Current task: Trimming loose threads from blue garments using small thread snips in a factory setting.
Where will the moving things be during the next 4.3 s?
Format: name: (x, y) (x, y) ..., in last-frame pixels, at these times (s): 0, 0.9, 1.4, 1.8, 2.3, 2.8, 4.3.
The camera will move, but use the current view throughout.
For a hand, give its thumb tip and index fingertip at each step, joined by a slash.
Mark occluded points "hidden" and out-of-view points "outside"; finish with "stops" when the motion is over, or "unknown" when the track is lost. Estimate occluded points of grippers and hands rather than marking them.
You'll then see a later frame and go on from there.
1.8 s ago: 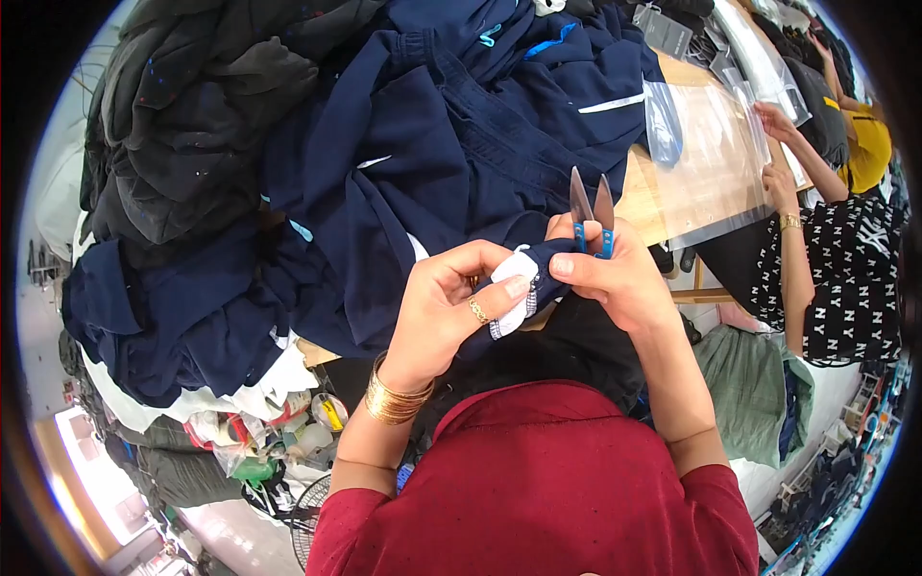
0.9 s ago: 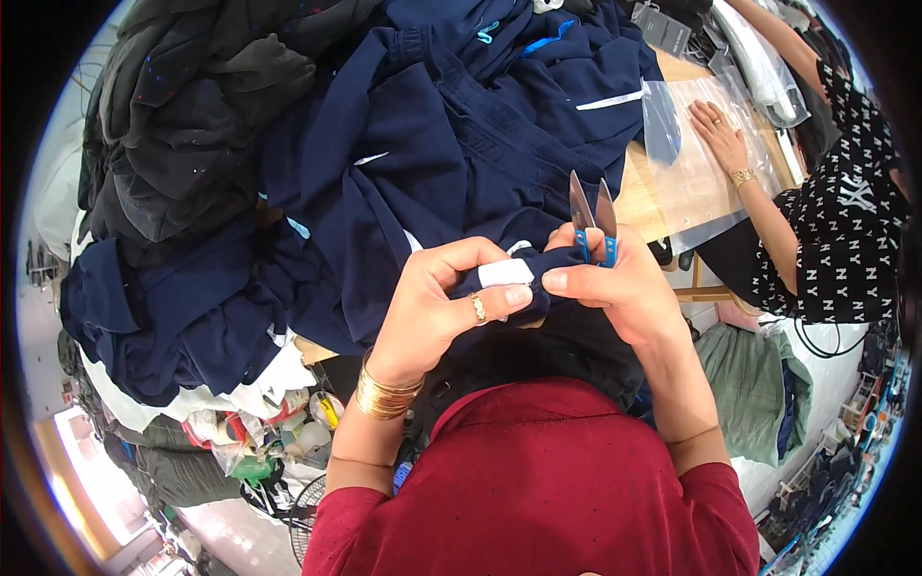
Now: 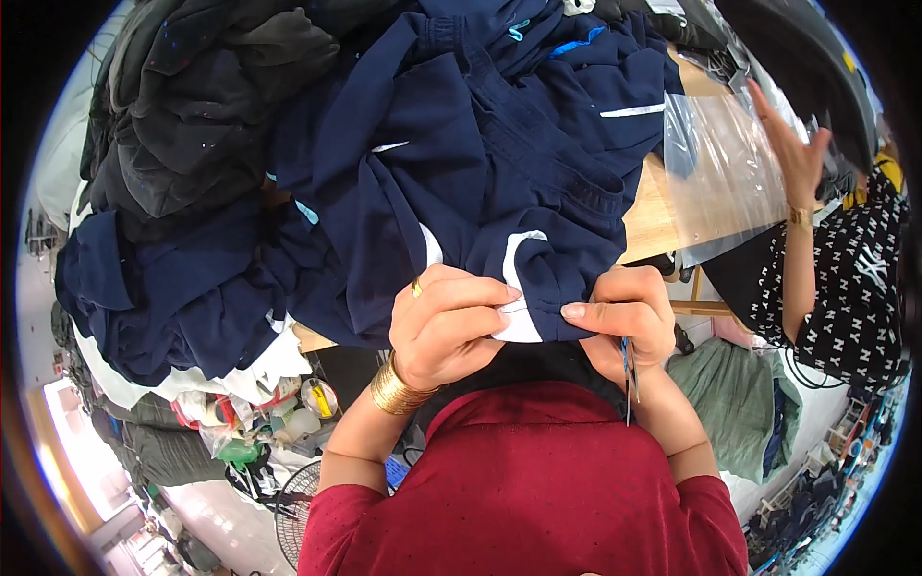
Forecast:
blue-handled thread snips: (630, 367) (634, 354) (611, 368) (609, 368) (581, 338) (568, 288) (603, 276)
left hand: (500, 310)/(506, 309) (493, 298)/(499, 265) (508, 272)/(527, 260) (493, 275)/(507, 274) (524, 289)/(522, 275) (520, 288)/(522, 273) (547, 301)/(551, 295)
right hand: (568, 324)/(567, 305) (574, 310)/(589, 299) (565, 324)/(570, 298) (574, 315)/(579, 298) (566, 307)/(556, 278) (542, 299)/(550, 282) (564, 320)/(571, 292)

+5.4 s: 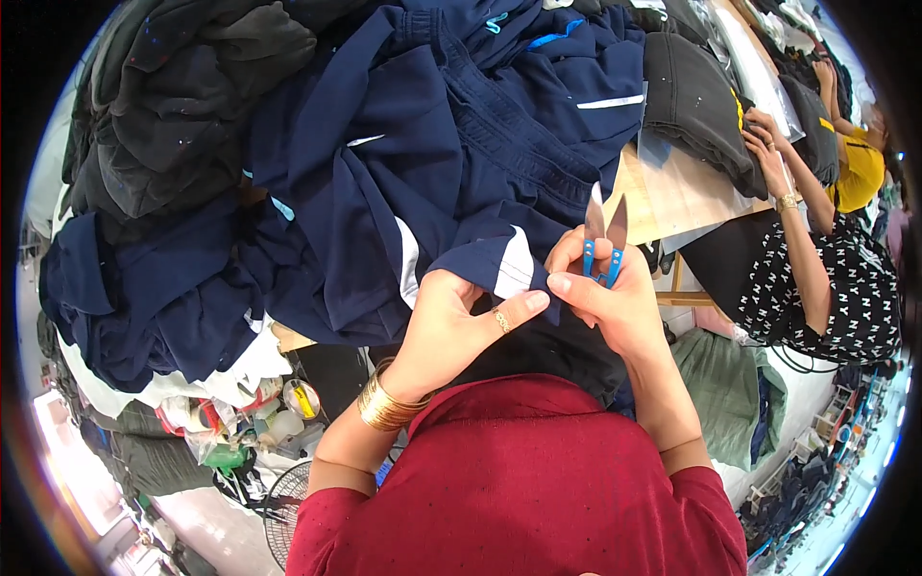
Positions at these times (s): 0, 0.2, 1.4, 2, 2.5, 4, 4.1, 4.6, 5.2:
blue-handled thread snips: (604, 248) (594, 246) (599, 252) (591, 342) (609, 247) (570, 343) (570, 343) (572, 343) (580, 344)
left hand: (544, 303)/(535, 276) (534, 301)/(529, 273) (516, 278)/(518, 260) (492, 269)/(502, 268) (527, 270)/(532, 235) (509, 262)/(510, 266) stops
right hand: (550, 277)/(560, 278) (545, 281)/(556, 281) (538, 278)/(548, 279) (517, 328)/(560, 288) (561, 276)/(561, 266) (556, 318)/(522, 306) (553, 316)/(519, 304) (554, 316)/(524, 305) (563, 317)/(528, 305)

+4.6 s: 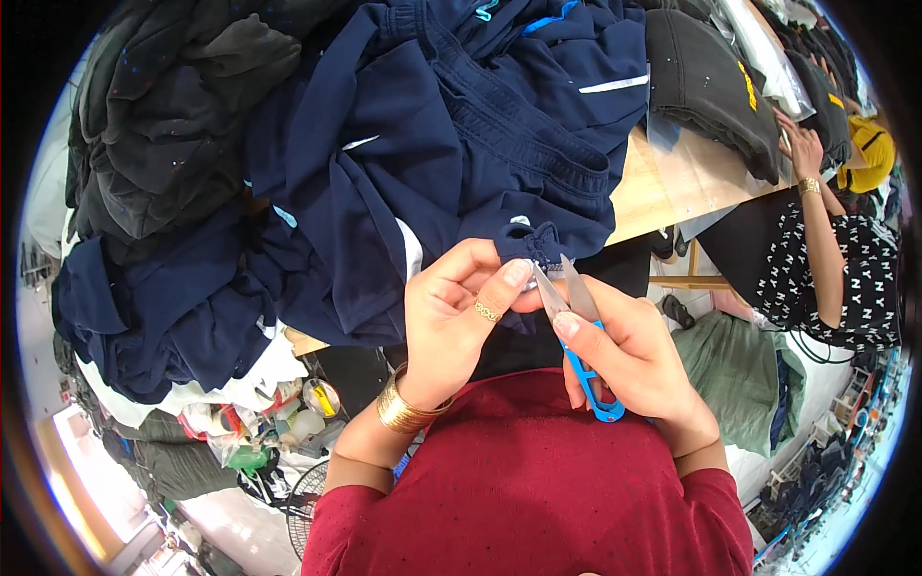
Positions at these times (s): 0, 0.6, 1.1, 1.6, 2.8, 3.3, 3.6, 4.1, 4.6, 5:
blue-handled thread snips: (581, 346) (588, 347) (587, 347) (593, 348) (595, 350) (586, 344) (603, 344) (620, 328) (622, 296) (616, 279)
right hand: (561, 319)/(530, 306) (570, 320)/(534, 307) (568, 319)/(529, 302) (574, 317)/(533, 310) (575, 320)/(540, 319) (571, 322)/(537, 306) (584, 317)/(547, 329) (608, 291)/(559, 326) (579, 309)/(576, 271) (558, 288)/(568, 248)

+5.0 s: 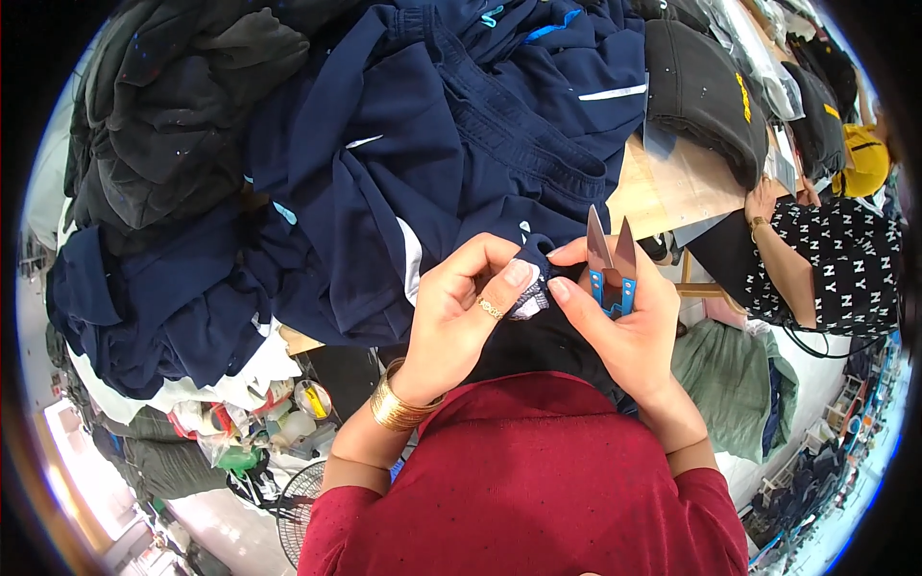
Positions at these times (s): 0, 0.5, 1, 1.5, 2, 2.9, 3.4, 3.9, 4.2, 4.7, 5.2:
blue-handled thread snips: (612, 276) (589, 276) (574, 269) (600, 298) (554, 296) (593, 256) (637, 205) (621, 182) (633, 183) (628, 193) (628, 193)
navy garment with white stripes: (475, 197) (467, 196) (463, 194) (494, 202) (519, 203) (499, 199) (472, 203) (471, 179) (462, 175) (462, 178) (435, 196)
left hand: (523, 267)/(530, 271) (517, 265)/(523, 275) (503, 258)/(523, 267) (508, 255)/(524, 262) (506, 278)/(497, 284) (491, 302)/(490, 316) (384, 259)/(413, 289) (413, 179)/(430, 203) (421, 162)/(435, 183) (438, 166)/(444, 184) (382, 171)/(410, 196)
right hand: (556, 285)/(566, 246) (550, 283)/(547, 270) (549, 274)/(539, 269) (546, 285)/(547, 252) (534, 300)/(544, 285) (535, 271)/(535, 255) (615, 201)/(613, 191) (615, 195)/(636, 168) (624, 187)/(641, 162) outside unknown

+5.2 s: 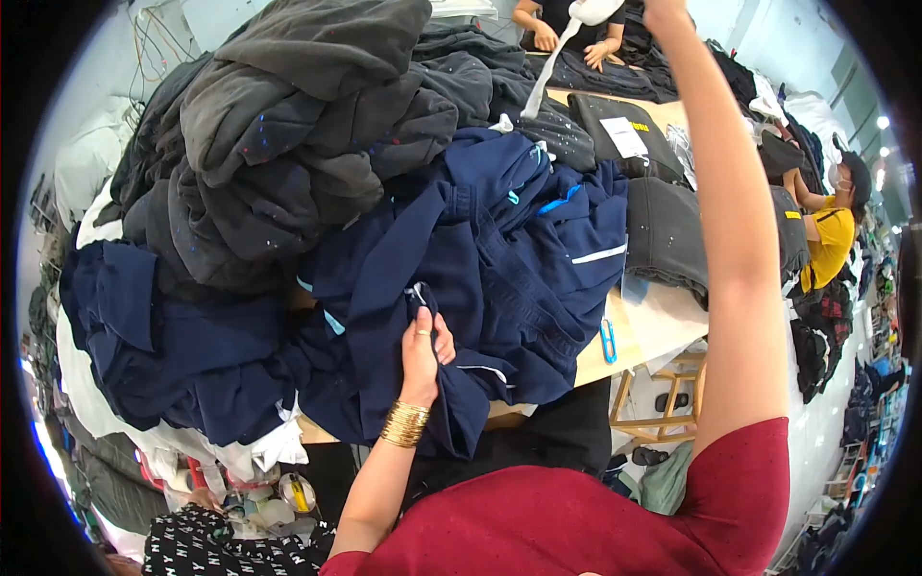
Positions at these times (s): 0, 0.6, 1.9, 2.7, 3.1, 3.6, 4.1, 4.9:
navy garment with white stripes: (464, 331) (499, 329) (487, 340) (493, 332) (504, 326) (519, 328) (505, 347) (498, 340)
long white fabric strip: (583, 17) (593, 208) (519, 265) (598, 225) (585, 188) (591, 192) (592, 231) (620, 243)
left hand: (426, 305)/(444, 328) (472, 264)/(495, 234) (463, 293)/(473, 312) (481, 293)/(487, 301) (518, 262)/(523, 263) (546, 258)/(565, 258) (514, 277)/(514, 297) (491, 298)/(499, 293)
right hand: outside (609, 203)/(600, 218) (548, 255)/(544, 275) (684, 164)/(673, 180) (676, 68)/(663, 95) (609, 57)/(595, 86) (665, 58)/(674, 87) (738, 181)/(728, 169)

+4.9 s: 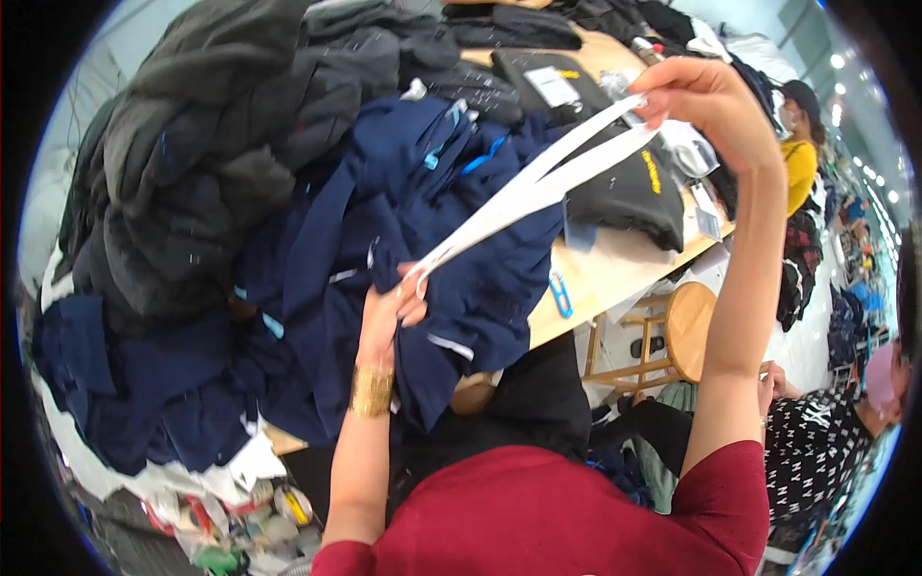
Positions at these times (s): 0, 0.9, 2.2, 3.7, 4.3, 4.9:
blue-handled thread snips: (559, 289) (559, 289) (571, 354) (562, 252) (541, 75) (566, 286)
navy garment with white stripes: (432, 317) (477, 313) (472, 303) (445, 326) (436, 319) (448, 335)
long white fabric strip: (533, 187) (519, 311) (552, 320) (513, 280) (485, 107) (494, 124)
left hand: (415, 274)/(424, 267) (539, 364)/(528, 350) (536, 323)/(529, 323) (446, 280)/(443, 282) (432, 293)/(433, 296) (433, 302)/(435, 299)
right hand: (660, 95)/(646, 84) (558, 364)/(565, 355) (588, 342)/(561, 357) (548, 265)/(545, 275) (526, 76)/(538, 80) (560, 303)/(578, 274)

